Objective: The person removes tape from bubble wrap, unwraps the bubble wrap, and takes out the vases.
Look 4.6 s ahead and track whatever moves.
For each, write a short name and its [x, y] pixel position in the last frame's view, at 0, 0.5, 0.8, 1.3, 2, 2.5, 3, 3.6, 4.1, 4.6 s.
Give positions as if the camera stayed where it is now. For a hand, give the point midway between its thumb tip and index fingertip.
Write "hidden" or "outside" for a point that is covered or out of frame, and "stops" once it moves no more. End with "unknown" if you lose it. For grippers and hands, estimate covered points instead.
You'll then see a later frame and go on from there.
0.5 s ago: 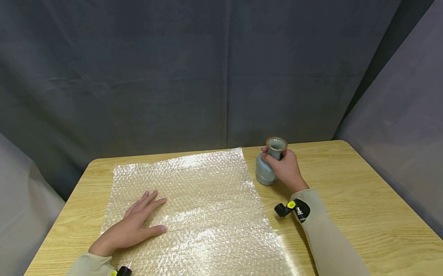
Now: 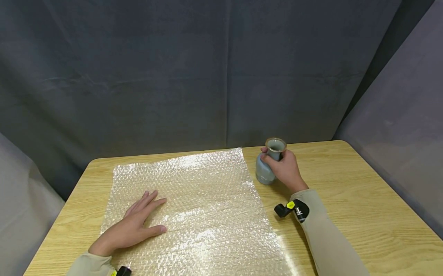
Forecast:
small blue-gray ceramic vase: [269, 163] [270, 162] [271, 162] [274, 161] [278, 159] [281, 159] [283, 159] [282, 160] [281, 160] hidden
right hand: [268, 152] [269, 151] [270, 150] [273, 150] [277, 148] stops

